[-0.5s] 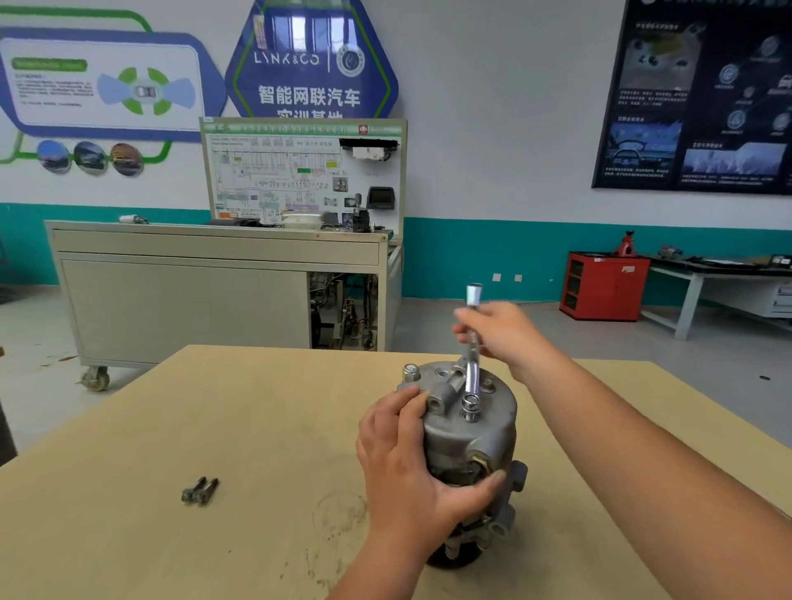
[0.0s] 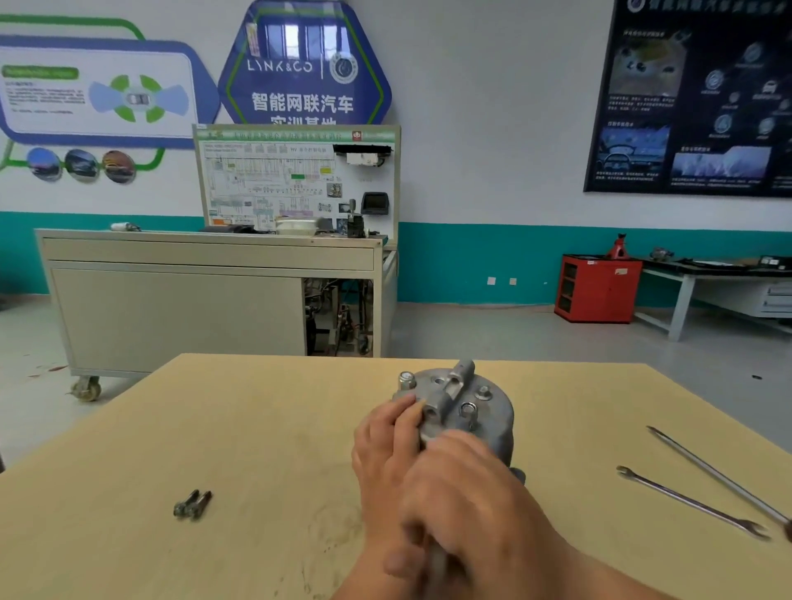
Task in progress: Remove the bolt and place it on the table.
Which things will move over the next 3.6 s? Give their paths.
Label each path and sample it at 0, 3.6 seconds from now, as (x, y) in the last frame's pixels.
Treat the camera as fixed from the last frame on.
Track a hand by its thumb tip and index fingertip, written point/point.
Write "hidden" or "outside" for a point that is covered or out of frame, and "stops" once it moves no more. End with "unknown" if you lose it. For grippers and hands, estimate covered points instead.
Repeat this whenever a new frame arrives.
grey metal AC compressor: (460, 452) (440, 466)
steel hex bolt: (469, 412) (212, 513)

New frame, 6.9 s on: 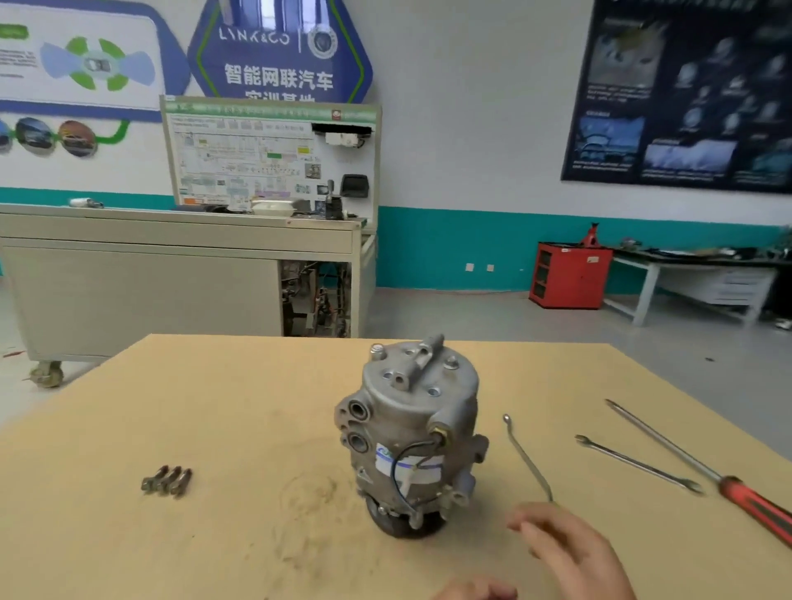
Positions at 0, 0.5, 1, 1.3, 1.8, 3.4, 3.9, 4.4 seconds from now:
silver offset ring wrench: (532, 468) (544, 470) (665, 503) (647, 434) (544, 404) (489, 436) (484, 324) (404, 315)
steel hex bolt: (452, 362) (452, 362) (452, 362) (452, 362) (452, 362) (445, 371) stops
left hand: (335, 550)/(356, 536) (577, 524)/(567, 523) (526, 443)/(528, 474) (445, 319)/(443, 303) (428, 356)/(452, 339) (438, 394)/(417, 340) (460, 416)/(424, 339) (452, 410)/(386, 321)
right hand: (512, 529)/(501, 547) (527, 465)/(523, 468) (617, 547)/outside (603, 424)/(562, 445) (538, 395)/(495, 438) (428, 396)/(446, 443) (483, 288)/(481, 303) (373, 294)/(381, 302)

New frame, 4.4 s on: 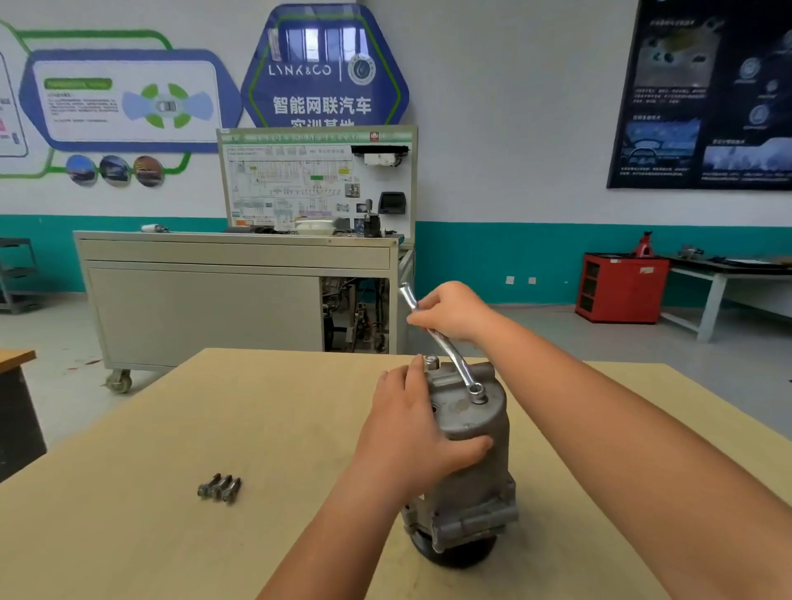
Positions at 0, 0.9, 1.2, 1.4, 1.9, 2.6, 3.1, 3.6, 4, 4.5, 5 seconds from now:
silver offset ring wrench: (439, 336) (411, 337) (371, 339) (361, 361) (530, 460) (468, 335) (359, 384) (560, 366) (413, 363) (421, 333) (412, 333)
left hand: (489, 435)/(422, 343) (486, 440)/(490, 381) (483, 445)/(489, 398) (455, 443)/(473, 454) (462, 447)/(479, 414) (473, 420)/(413, 358) (454, 433)/(431, 391) (457, 422)/(424, 374) (459, 426)/(415, 366) (466, 419)/(412, 365) (465, 429)/(416, 365)
right hand: (409, 315)/(417, 323) (385, 326)/(380, 326) (359, 338)/(354, 345) (340, 351)/(332, 359) (500, 471)/(495, 491) (451, 320)/(452, 326) (343, 385)/(338, 376) (586, 328)/(581, 336) (385, 357)/(406, 361) (383, 305)/(387, 324) (377, 299)/(381, 329)

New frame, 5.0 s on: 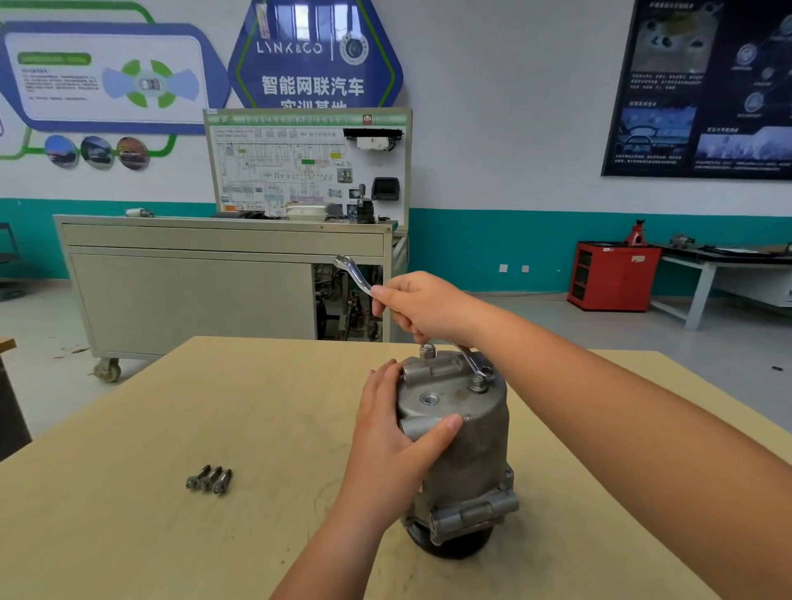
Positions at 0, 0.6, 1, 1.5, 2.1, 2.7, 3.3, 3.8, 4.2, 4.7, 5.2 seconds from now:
silver offset ring wrench: (408, 319) (361, 335) (357, 381) (597, 431) (440, 330) (351, 390) (517, 332) (415, 337) (387, 446) (526, 328) (380, 334)
left hand: (464, 419)/(412, 353) (460, 415)/(425, 360) (468, 415)/(441, 373) (469, 431)/(423, 359) (458, 420)/(410, 352) (436, 412)/(412, 379) (457, 423)/(413, 355) (458, 416)/(409, 351) (400, 441)/(355, 416) (457, 423)/(416, 356) (460, 421)/(423, 360)
right hand: (372, 284)/(376, 316) (331, 342)/(357, 351) (336, 389)/(370, 389) (583, 380)/(568, 438) (417, 317)/(422, 333) (349, 387)/(343, 382) (514, 302)/(514, 302) (383, 322)/(392, 332) (352, 455)/(348, 451) (532, 292)/(532, 295) (359, 329)/(361, 335)

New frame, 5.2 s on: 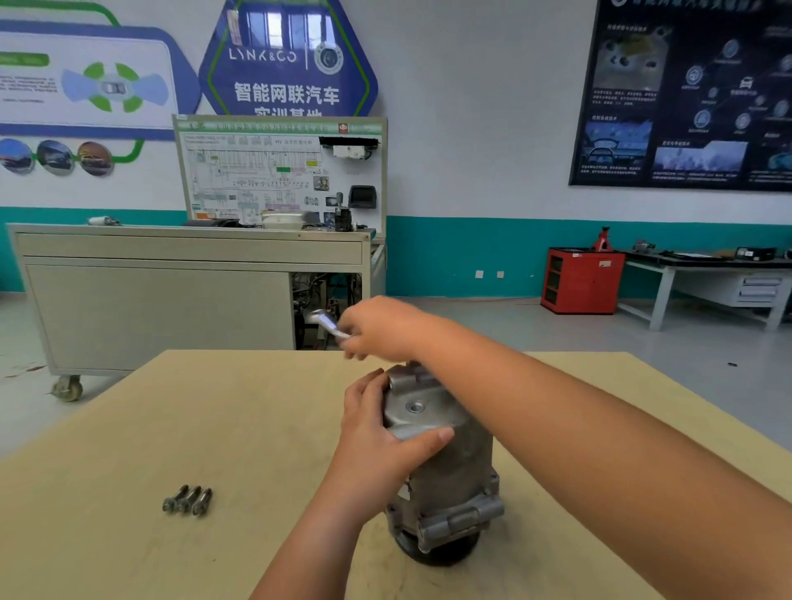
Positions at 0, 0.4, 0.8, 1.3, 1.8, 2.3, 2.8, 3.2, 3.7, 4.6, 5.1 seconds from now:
silver offset ring wrench: (365, 344) (521, 469) (463, 334) (461, 488) (412, 339) (592, 412) (381, 346) (595, 399) (383, 351) (598, 393) (623, 459)
left hand: (447, 428)/(409, 368) (449, 436)/(405, 364) (447, 429)/(401, 364) (437, 420)/(403, 378) (447, 427)/(399, 362) (451, 437)/(407, 366) (453, 428)/(402, 364) (454, 433)/(407, 366) (451, 428)/(400, 364) (440, 430)/(394, 364) (669, 563)/(639, 467)
right hand: (344, 339)/(346, 345) (493, 478)/(497, 505) (451, 304)/(449, 308) (412, 489)/(420, 499) (372, 330)/(375, 338) (590, 363)/(557, 422) (349, 341)/(352, 348) (629, 347)/(591, 397) (336, 341)/(337, 354) (582, 381)/(533, 387) (592, 446)/(579, 442)

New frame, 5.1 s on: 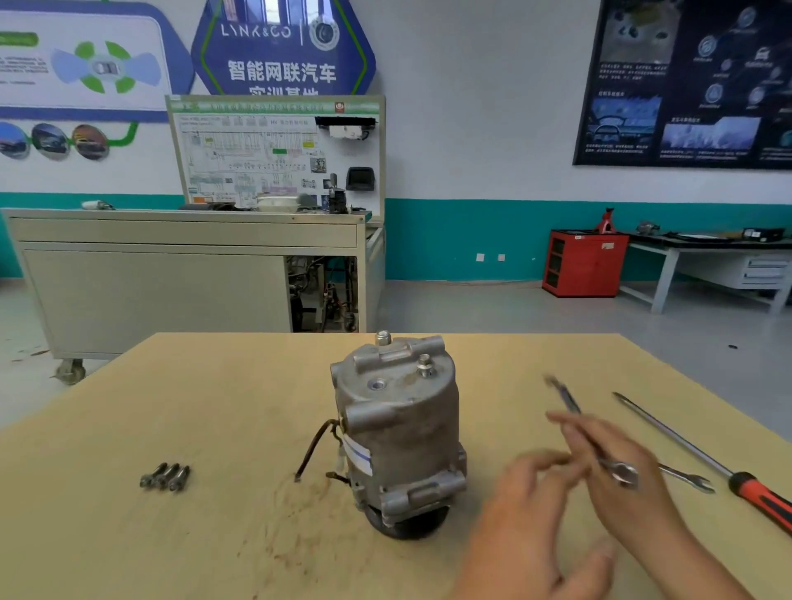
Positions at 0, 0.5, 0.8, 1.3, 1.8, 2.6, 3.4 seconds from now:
silver offset ring wrench: (588, 435) (566, 475) (554, 469) stops
steel hex bolt: (424, 365) (424, 365) (424, 365) (431, 355) (212, 493) (199, 471) (182, 474)
left hand: (615, 535)/(595, 442) (624, 574)/(583, 508) (549, 491)/(562, 448) (455, 358)/(449, 314) (200, 521)/(199, 488) (116, 514)/(137, 500) (140, 491)/(160, 458)
right hand: (557, 423)/(543, 418) (564, 490)/(541, 449) (516, 409)/(497, 390) (422, 344)/(413, 335) (196, 500)/(179, 493) (183, 470)/(187, 469) (184, 475)/(171, 465)

